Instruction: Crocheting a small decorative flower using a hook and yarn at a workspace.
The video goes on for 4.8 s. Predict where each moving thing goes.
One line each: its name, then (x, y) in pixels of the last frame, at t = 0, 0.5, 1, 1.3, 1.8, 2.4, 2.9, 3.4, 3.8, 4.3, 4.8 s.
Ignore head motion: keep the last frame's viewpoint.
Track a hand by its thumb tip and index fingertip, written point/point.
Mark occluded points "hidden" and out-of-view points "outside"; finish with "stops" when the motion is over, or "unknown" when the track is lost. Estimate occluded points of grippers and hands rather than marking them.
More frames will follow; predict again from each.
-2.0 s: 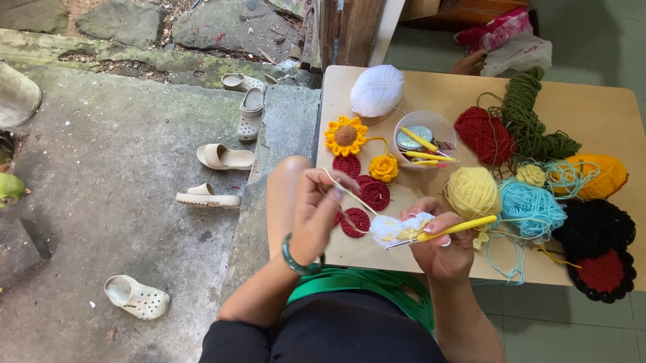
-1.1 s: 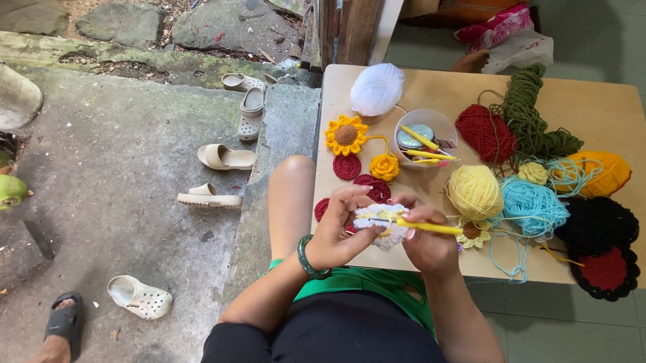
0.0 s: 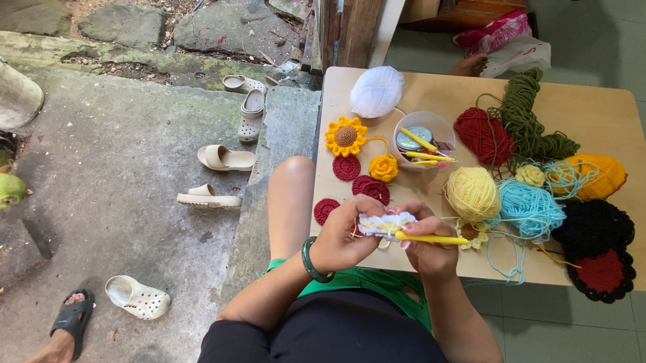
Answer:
white and yellow crochet flower: (387, 225) (386, 228) (374, 214) (379, 209) (389, 224) (395, 221) (399, 226) (396, 229) (394, 228) (385, 220) (387, 204)
yellow-handled crochet hook: (419, 238) (412, 213) (387, 184) (392, 176) (415, 222) (413, 257) (397, 268) (397, 271) (396, 269) (425, 212) (425, 190)
left hand: (381, 233)/(382, 214) (383, 213)/(384, 202) (353, 190)/(362, 193) (358, 185)/(362, 191) (381, 210)/(382, 205) (383, 230)/(377, 208) (386, 234)/(387, 233) (387, 239)/(387, 222) (388, 238)/(389, 221) (387, 215)/(382, 183) (389, 186)/(388, 183)
right hand: (405, 240)/(406, 234) (392, 215)/(392, 203) (382, 226)/(414, 181) (377, 223)/(402, 178) (400, 229)/(401, 198) (395, 245)/(400, 245) (380, 243)/(380, 252) (382, 244)/(382, 255) (382, 245)/(383, 254) (408, 209)/(404, 199) (408, 181)/(396, 183)

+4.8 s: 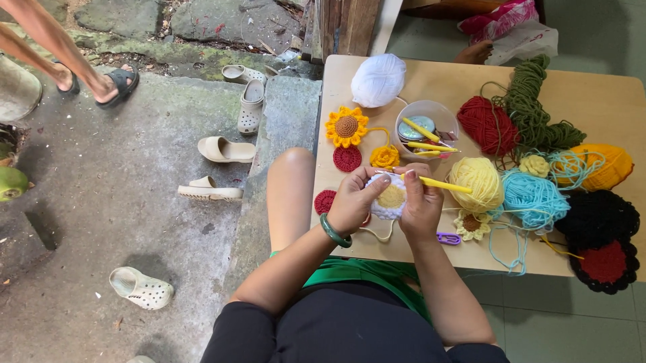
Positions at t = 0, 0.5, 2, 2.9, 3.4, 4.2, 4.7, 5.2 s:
white and yellow crochet flower: (389, 196) (394, 195) (400, 222) (393, 232) (391, 229) (412, 241) (396, 251) (386, 255)
yellow-handled crochet hook: (428, 182) (437, 185) (441, 232) (436, 264) (435, 257) (454, 249) (458, 258) (463, 264)
left hand: (391, 177)/(390, 174) (393, 207)/(399, 198) (403, 229)/(398, 182) (393, 238)/(386, 214) (393, 236)/(379, 196) (417, 232)/(389, 168) (405, 235)/(395, 169) (397, 237)/(412, 173)
right hand: (410, 172)/(398, 174) (419, 176)/(407, 173) (413, 224)/(413, 217) (423, 260)/(431, 254) (424, 250)/(430, 246) (448, 250)/(451, 250) (448, 259)/(451, 258) (452, 266)/(454, 266)

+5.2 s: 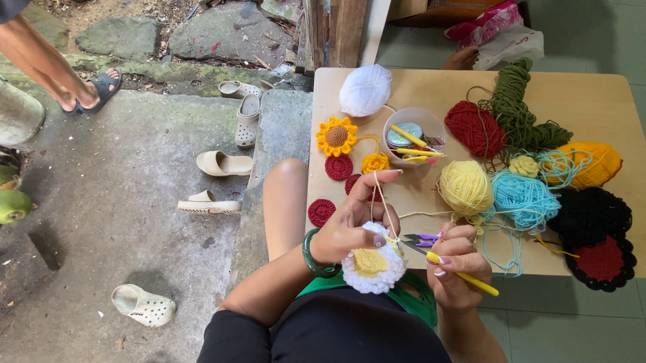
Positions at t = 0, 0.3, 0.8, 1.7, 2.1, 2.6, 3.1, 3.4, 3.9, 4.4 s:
white and yellow crochet flower: (373, 260) (377, 258) (383, 254) (372, 252) (367, 254) (371, 253) (380, 252) (381, 252) (383, 249) (392, 230)
yellow-handled crochet hook: (449, 266) (455, 259) (423, 280) (438, 265) (444, 267) (437, 272) (422, 268) (415, 265) (417, 262) (429, 260)
left hand: (383, 242)/(395, 178) (391, 244)/(396, 183) (396, 253)/(400, 200) (388, 234)/(393, 178) (382, 238)/(397, 181) (389, 240)/(397, 178) (392, 241)/(389, 175) (393, 242)/(390, 175) (397, 241)/(387, 180) (397, 245)/(390, 227)
right hand: (438, 268)/(441, 268) (449, 262)/(450, 259) (421, 280)/(421, 277) (433, 268)/(431, 263) (438, 273)/(435, 265) (430, 277)/(425, 269) (415, 266)/(415, 262) (405, 267)/(409, 256) (410, 263)/(405, 254) (425, 262)/(415, 260)

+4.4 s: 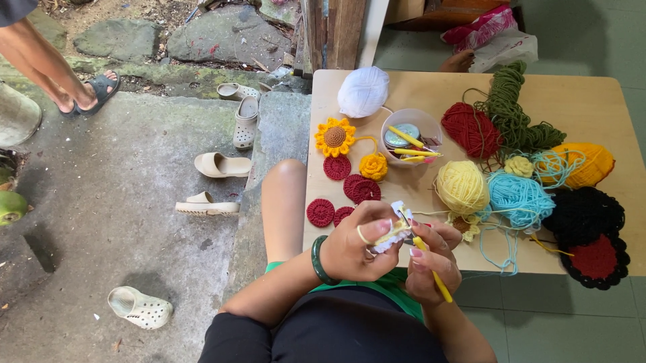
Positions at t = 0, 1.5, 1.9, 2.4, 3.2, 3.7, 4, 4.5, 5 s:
white and yellow crochet flower: (391, 229) (396, 230) (388, 221) (391, 224) (404, 223) (407, 228) (400, 227) (399, 233) (390, 221)
yellow-handled crochet hook: (427, 258) (429, 267) (424, 227) (424, 230) (435, 220) (444, 218) (435, 217) (435, 225) (426, 223)
left hand: (396, 243)/(389, 224) (392, 246)/(388, 231) (389, 220)/(363, 158) (393, 226)/(367, 161) (409, 224)/(378, 170) (373, 359)/(396, 354) (365, 359)/(386, 356) (372, 251)/(369, 227) (383, 224)/(390, 220)
right hand: (423, 261)/(413, 259) (424, 265)/(414, 267) (416, 225)/(410, 220) (417, 231)/(411, 222) (430, 220)/(427, 213) (437, 221)/(441, 216) (430, 219)/(433, 215) (427, 229)/(430, 229) (418, 225)/(419, 224)

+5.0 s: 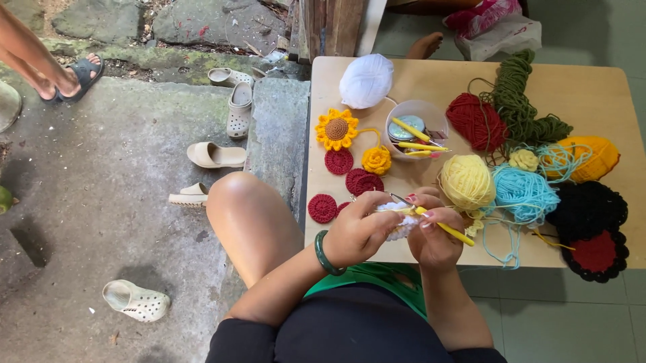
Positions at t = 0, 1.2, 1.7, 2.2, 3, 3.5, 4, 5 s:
white and yellow crochet flower: (398, 220) (383, 231) (378, 235) (383, 240) (388, 230) (391, 238) (380, 238) (358, 249)
yellow-handled crochet hook: (435, 221) (425, 234) (423, 235) (431, 229) (433, 230) (433, 228) (429, 229) (436, 215)
left hand: (391, 223)/(399, 219) (392, 218)/(388, 204) (388, 223)/(392, 208) (386, 221)/(386, 216) (390, 226)/(401, 200) (402, 234)/(403, 195) (393, 230)/(394, 193) (369, 245)/(386, 210)
right hand: (426, 223)/(427, 222) (414, 234)/(407, 235) (415, 236)/(408, 235) (427, 232)/(422, 233) (428, 233)/(424, 235) (428, 231)/(424, 233) (427, 232)/(422, 236) (427, 224)/(415, 224)

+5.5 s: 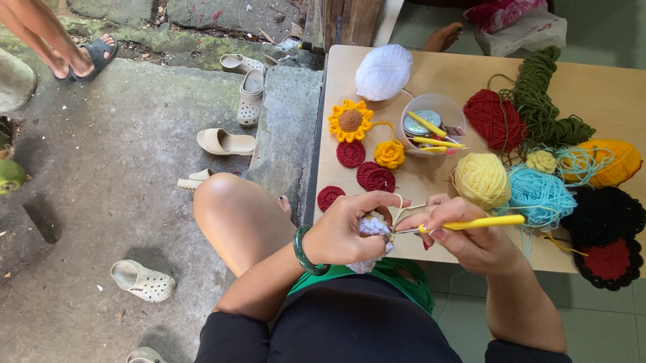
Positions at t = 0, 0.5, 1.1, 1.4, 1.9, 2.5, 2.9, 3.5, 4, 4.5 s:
white and yellow crochet flower: (370, 240) (376, 230) (390, 229) (393, 231) (380, 222) (386, 232) (384, 236) (394, 236) (401, 242) (389, 232)
yellow-handled crochet hook: (459, 225) (438, 261) (419, 261) (420, 254) (430, 267) (471, 239) (448, 259) (443, 259) (441, 260) (452, 251)
left hand: (382, 239)/(401, 207) (388, 230)/(401, 194) (398, 224)/(396, 177) (404, 225)/(410, 178) (386, 217)/(402, 179) (389, 225)/(417, 191) (406, 233)/(419, 196) (410, 226)/(422, 186) (419, 236)/(427, 185) (407, 224)/(413, 174)
right hand: (438, 233)/(429, 233) (415, 255)/(410, 252) (398, 247)/(405, 252) (398, 244)/(404, 249) (410, 253)/(411, 256) (456, 239)/(449, 234) (431, 255)/(421, 251) (429, 254)/(420, 249) (425, 246)/(429, 257) (440, 248)/(439, 250)

